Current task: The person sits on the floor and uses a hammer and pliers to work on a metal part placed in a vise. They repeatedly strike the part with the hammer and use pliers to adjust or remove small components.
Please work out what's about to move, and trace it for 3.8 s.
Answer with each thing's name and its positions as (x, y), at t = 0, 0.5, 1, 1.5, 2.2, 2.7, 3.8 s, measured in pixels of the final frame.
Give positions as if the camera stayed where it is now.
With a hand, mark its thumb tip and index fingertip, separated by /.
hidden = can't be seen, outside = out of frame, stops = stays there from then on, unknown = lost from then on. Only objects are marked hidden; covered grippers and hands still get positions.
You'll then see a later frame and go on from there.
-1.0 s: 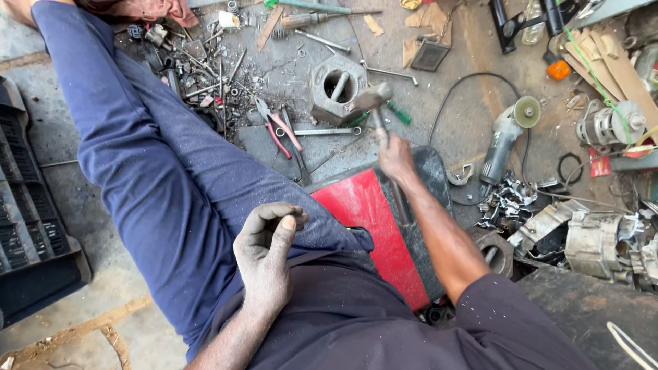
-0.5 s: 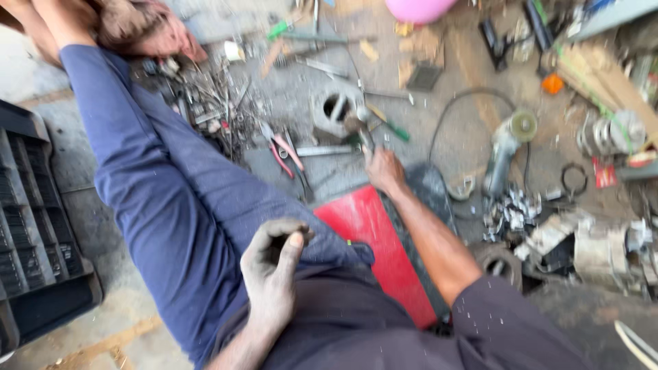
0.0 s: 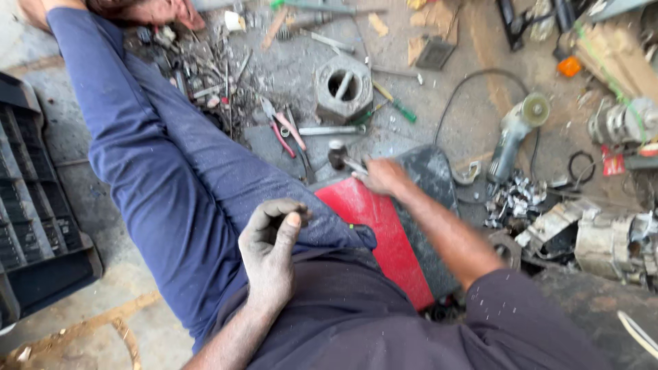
hammer with metal handle: (364, 170) (379, 173) stops
small silvery metal fragment: hidden (354, 107) (356, 115) (317, 194) (320, 190) (324, 178) hidden
small dark metal part: (306, 216) (302, 217) (302, 216) (307, 202) (305, 199) (308, 184) hidden
left hand: (295, 215)/(298, 209) (292, 216)/(295, 211) (293, 213)/(296, 210) (311, 209)/(305, 191) (302, 204)/(298, 201) (311, 192)/(308, 184) unknown
right hand: (352, 175)/(366, 164) (351, 111)/(360, 104) (357, 117)/(358, 107) (326, 202)/(316, 186) (326, 198)/(317, 179) (343, 186)/(335, 176) (486, 224)/(489, 219)

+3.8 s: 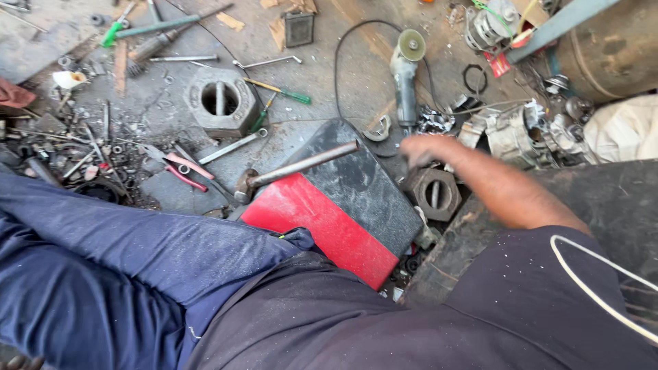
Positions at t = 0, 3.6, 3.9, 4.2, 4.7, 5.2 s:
right hand: (411, 172)/(412, 166) (378, 171)/(380, 165) (375, 151)/(378, 149) (310, 141)/(316, 139) (298, 159)/(303, 146) (284, 172)/(286, 147)

